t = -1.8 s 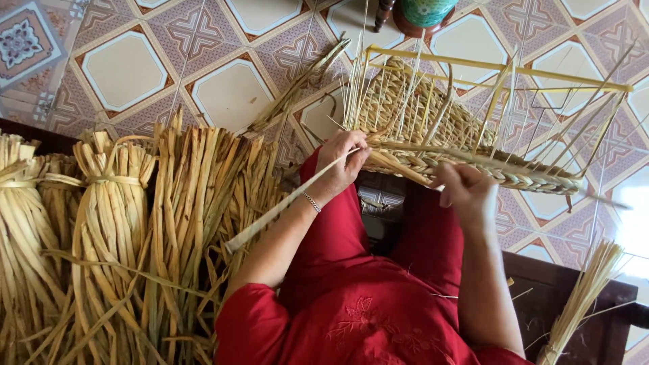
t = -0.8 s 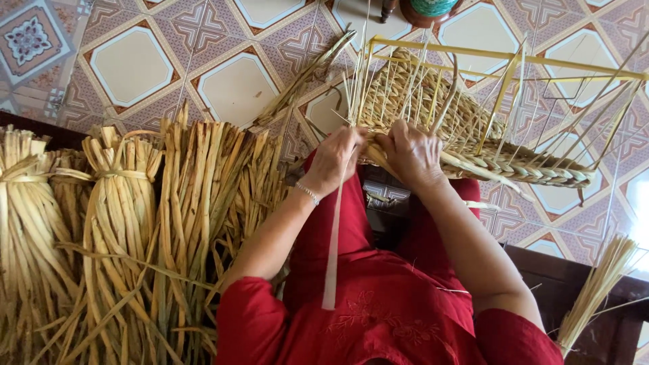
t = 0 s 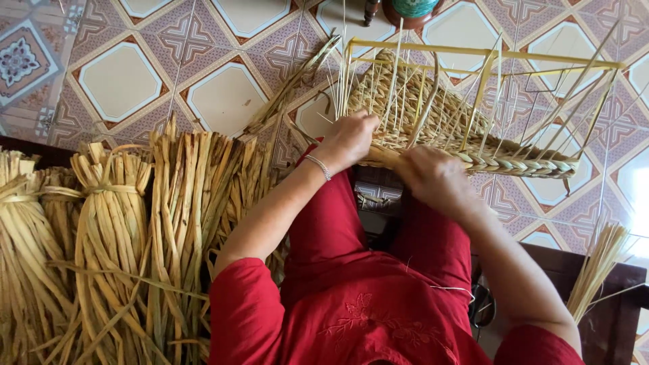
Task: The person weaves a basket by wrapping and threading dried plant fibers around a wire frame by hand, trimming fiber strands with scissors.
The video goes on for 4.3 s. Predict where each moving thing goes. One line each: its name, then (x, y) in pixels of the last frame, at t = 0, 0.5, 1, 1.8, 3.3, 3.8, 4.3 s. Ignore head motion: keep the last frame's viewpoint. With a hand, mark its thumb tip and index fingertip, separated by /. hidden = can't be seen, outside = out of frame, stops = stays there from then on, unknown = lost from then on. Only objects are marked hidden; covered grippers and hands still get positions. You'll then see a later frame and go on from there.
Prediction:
left hand: (364, 128)/(366, 133) (378, 167)/(371, 154) (368, 144)/(368, 144) (373, 124)/(372, 132) (387, 129)/(385, 121) (393, 136)/(389, 144) (404, 163)/(394, 159)
right hand: (401, 167)/(409, 168) (406, 134)/(418, 141) (386, 139)/(411, 138) (417, 164)/(418, 153) (421, 152)/(426, 147) (428, 171)/(432, 163) (440, 139)/(439, 141)

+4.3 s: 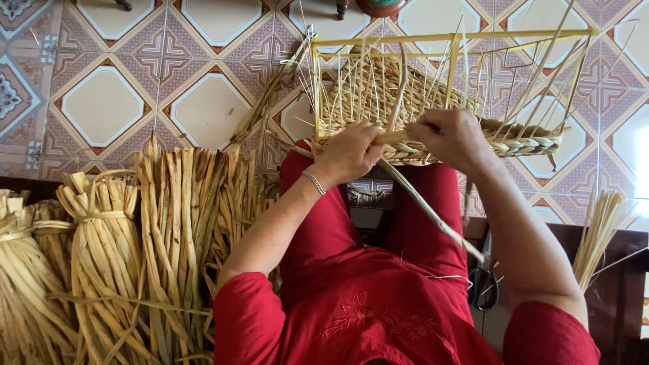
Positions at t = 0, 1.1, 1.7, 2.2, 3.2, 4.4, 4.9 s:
left hand: (384, 156)/(374, 152) (370, 138)/(367, 135) (372, 142)/(366, 143) (370, 127)/(367, 123) (389, 164)/(389, 150) (381, 130)/(381, 118) (390, 140)/(385, 141)
right hand: (414, 128)/(414, 130) (378, 142)/(382, 145) (392, 137)/(401, 132) (399, 153)/(410, 149) (392, 123)/(401, 125) (414, 152)/(426, 153) (420, 149)/(428, 152)

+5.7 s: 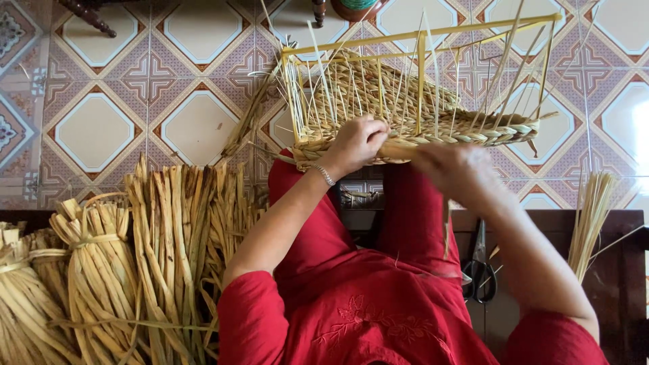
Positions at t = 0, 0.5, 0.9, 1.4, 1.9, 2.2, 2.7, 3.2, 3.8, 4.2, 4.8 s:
left hand: (386, 135)/(387, 138) (396, 161)/(385, 151) (393, 152)/(378, 149) (388, 140)/(381, 142) (375, 147)/(374, 140) (370, 142)/(366, 140) (369, 116)/(375, 116) (370, 148)/(388, 131) (388, 134)/(387, 134) (378, 146)/(376, 144) (385, 126)/(380, 87)
right hand: (416, 161)/(420, 155) (417, 119)/(428, 125) (423, 115)/(425, 113) (426, 129)/(423, 133) (390, 135)/(411, 127) (391, 135)/(414, 141) (396, 169)/(407, 144) (426, 138)/(417, 132) (418, 129)/(418, 135) (385, 145)/(416, 135) (407, 162)/(420, 131)

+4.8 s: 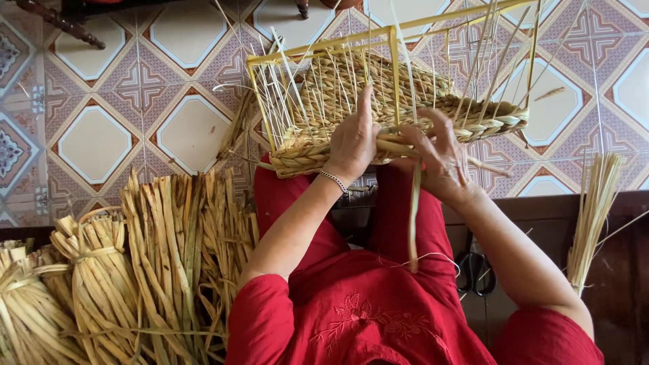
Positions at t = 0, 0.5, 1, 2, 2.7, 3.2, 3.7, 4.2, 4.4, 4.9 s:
partly woven basket on yellow wire frame: (388, 88) (384, 87) (382, 91) (381, 92) (378, 94) (376, 95) (354, 100) stops
left hand: (374, 125)/(363, 86) (395, 140)/(392, 115) (388, 128)/(382, 122) (395, 117)/(383, 123) (267, 144)/(249, 134) (247, 134)/(261, 127) (231, 119)/(215, 112) (373, 125)/(367, 127) (368, 129)/(366, 129) (376, 162)/(376, 138)
right hand: (395, 160)/(405, 128) (403, 118)/(407, 110) (396, 141)/(401, 110) (434, 132)/(430, 137) (477, 125)/(487, 123) (483, 145)/(482, 149) (455, 143)/(482, 135) (371, 168)/(379, 159) (374, 164)/(380, 155) (380, 147)/(380, 142)

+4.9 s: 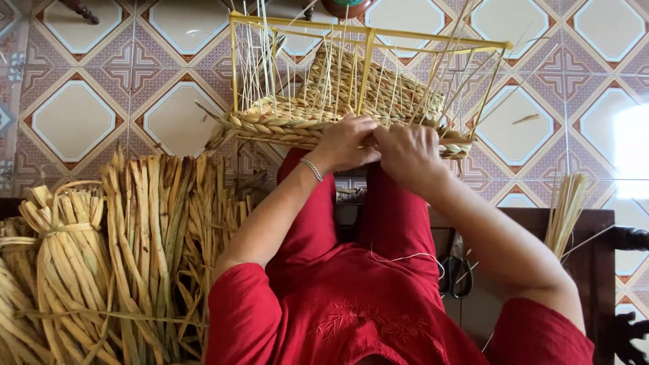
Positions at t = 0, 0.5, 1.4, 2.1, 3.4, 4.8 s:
partly woven basket on yellow wire frame: (362, 88) (364, 94) (356, 85) (328, 86) (379, 95) (379, 95)
black scissors: (455, 268) (455, 268) (455, 268) (455, 268) (455, 268) (467, 233)
long dried fiber strand: hidden hidden hidden hidden (362, 177) (384, 190)
left hand: (379, 154)/(382, 131) (389, 151)/(381, 117) (375, 119)/(371, 115) (205, 186)/(207, 191) (346, 191)/(352, 177) (408, 165)/(404, 150)
right hand: (385, 139)/(386, 134) (383, 130)/(381, 137) (398, 143)/(413, 150) (410, 135)/(425, 137) (375, 171)/(374, 164) (459, 256)/(476, 243)

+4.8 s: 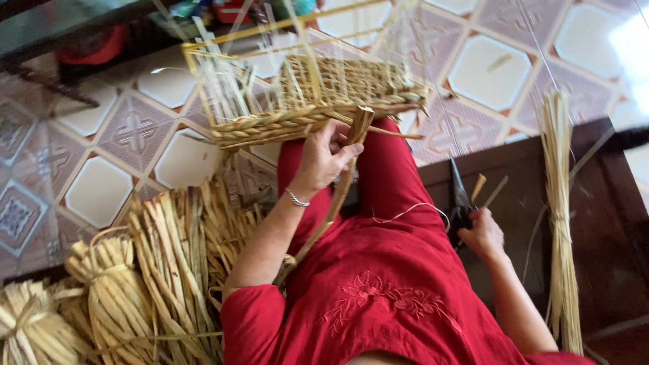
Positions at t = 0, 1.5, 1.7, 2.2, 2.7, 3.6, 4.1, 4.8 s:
black scissors: (462, 206) (384, 193) (384, 193) (385, 197) (472, 196) (441, 224) stops
long dried fiber strand: (345, 177) (363, 199) (364, 200) (364, 203) (334, 178) (313, 205) (323, 164) (326, 164)
left hand: (360, 148)/(353, 135) (354, 156)/(358, 153) (359, 162)/(360, 160) (361, 162)/(363, 162) (339, 148)/(337, 145) (361, 187)/(356, 143) (310, 160)/(313, 150) (333, 177)/(326, 173)
right hand: (461, 231)/(475, 214) (376, 220)/(391, 175) (375, 218)/(392, 169) (379, 214)/(387, 186) (457, 199)/(478, 193) (381, 183)/(364, 160) (367, 175)/(365, 159) (365, 176)/(362, 164)

